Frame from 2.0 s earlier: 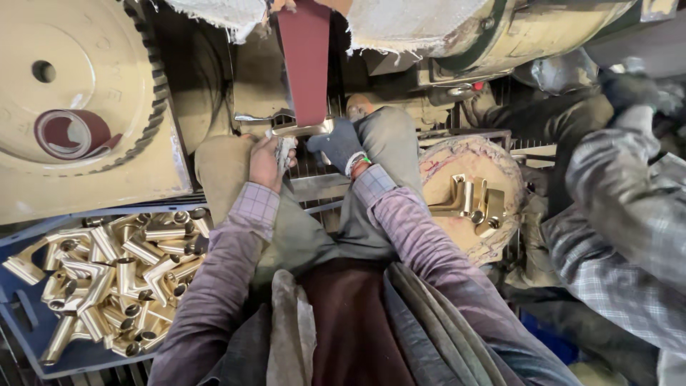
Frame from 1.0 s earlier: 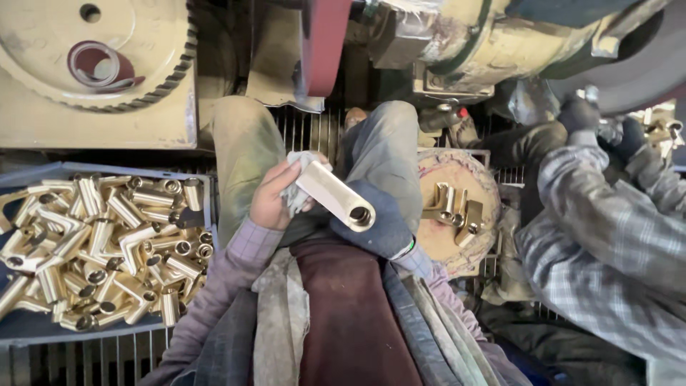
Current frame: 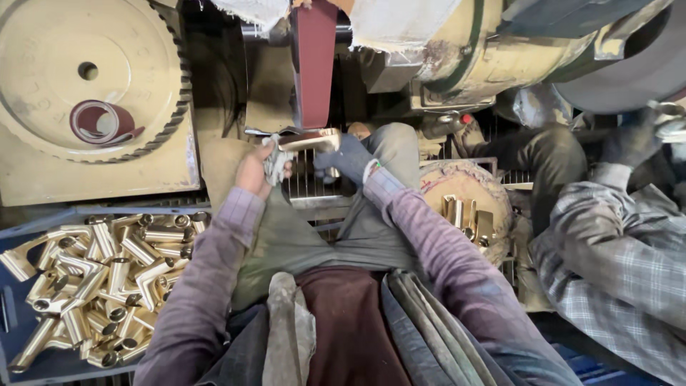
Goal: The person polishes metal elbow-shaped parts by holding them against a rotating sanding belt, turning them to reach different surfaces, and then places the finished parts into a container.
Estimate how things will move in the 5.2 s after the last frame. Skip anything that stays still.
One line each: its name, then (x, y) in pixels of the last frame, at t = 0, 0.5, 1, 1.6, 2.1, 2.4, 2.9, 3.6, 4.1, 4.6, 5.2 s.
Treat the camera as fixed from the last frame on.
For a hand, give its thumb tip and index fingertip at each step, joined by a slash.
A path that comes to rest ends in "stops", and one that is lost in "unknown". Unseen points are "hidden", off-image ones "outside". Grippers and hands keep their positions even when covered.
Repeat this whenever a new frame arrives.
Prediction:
brass elbow part: (311, 140) (299, 136) (327, 140) (300, 137) (306, 134) (308, 133) (321, 132) (329, 130) (318, 133) (321, 130) (317, 218)
small grey rag: (277, 162) (273, 155) (295, 162) (278, 159) (285, 156) (290, 156) (301, 153) (308, 151) (298, 157) (299, 152) (305, 182)
left hand: (271, 143)/(285, 143) (263, 136)/(273, 137) (291, 143)/(306, 142) (271, 144)/(281, 143) (279, 140)/(288, 140) (282, 141)/(292, 140) (293, 138)/(302, 139) (297, 137)/(308, 139) (288, 140)/(299, 140) (291, 136)/(304, 136) (304, 176)/(322, 175)
right hand: (318, 163)/(314, 156) (303, 150)/(307, 152) (328, 159)/(330, 148) (305, 153)/(306, 147) (311, 150)/(312, 145) (315, 149)/(318, 144) (324, 147)/(328, 143) (329, 146)/(331, 144) (320, 146)/(324, 146) (326, 146)/(329, 144) (293, 260)/(301, 238)

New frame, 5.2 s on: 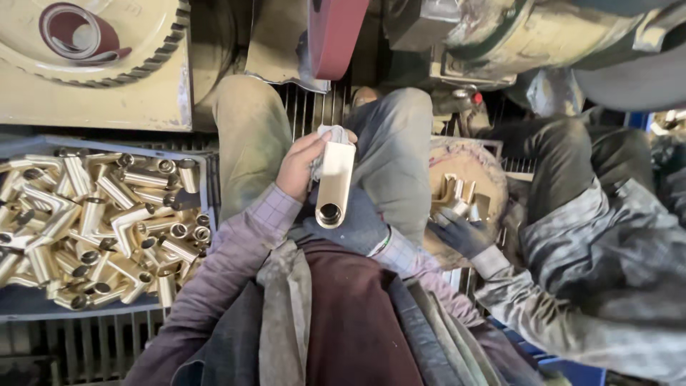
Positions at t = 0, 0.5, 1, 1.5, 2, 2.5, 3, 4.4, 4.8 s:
brass elbow part: (334, 184) (346, 186) (336, 107) (332, 103) (330, 109) (327, 110) (326, 106) (323, 113) (333, 106)
small grey rag: (326, 144) (318, 168) (316, 114) (314, 114) (312, 114) (310, 107) (307, 100) hidden (312, 99)
left hand: (325, 138)/(344, 139) (321, 150)/(340, 143) (319, 94)/(330, 97) (322, 100)/(327, 106) (312, 100)/(324, 99) (309, 105)/(318, 105) (308, 94)/(320, 96) (300, 98)/(314, 100) (312, 97)/(325, 95)
right hand: (307, 225)/(315, 203) (320, 233)/(321, 207) (320, 129)/(319, 125) (320, 112)/(323, 113) (318, 121)/(319, 117) (315, 117)/(317, 117) (313, 128)/(315, 124) (315, 123)/(318, 126) (325, 123)/(325, 122)

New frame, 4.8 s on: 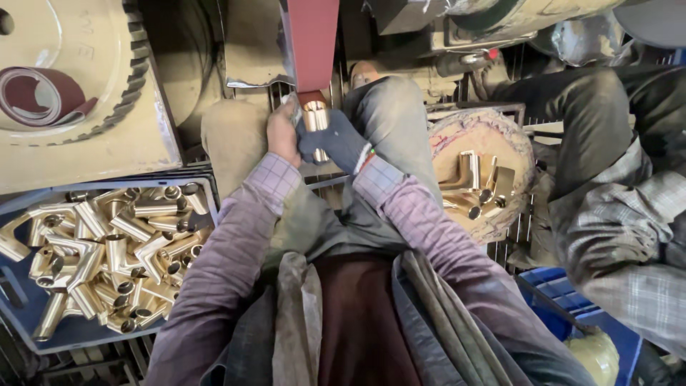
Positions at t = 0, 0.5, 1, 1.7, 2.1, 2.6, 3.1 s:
brass elbow part: (314, 114) (308, 111) (312, 111) (349, 190) (352, 212) (344, 188) (317, 109)
small grey rag: (292, 105) hidden hidden (322, 197) (326, 223) (315, 193) (302, 120)
left hand: (291, 103)/(305, 97) (292, 104)/(304, 102) (296, 105)/(309, 102) (318, 185)/(330, 169) (326, 210)/(334, 186) (309, 180)/(321, 167) (302, 98)/(312, 93)
right hand: (305, 142)/(306, 140) (301, 131)/(302, 138) (303, 130)/(306, 135) (350, 234)/(342, 207) (349, 244)/(339, 207) (350, 219)/(355, 197) (335, 141)/(335, 130)

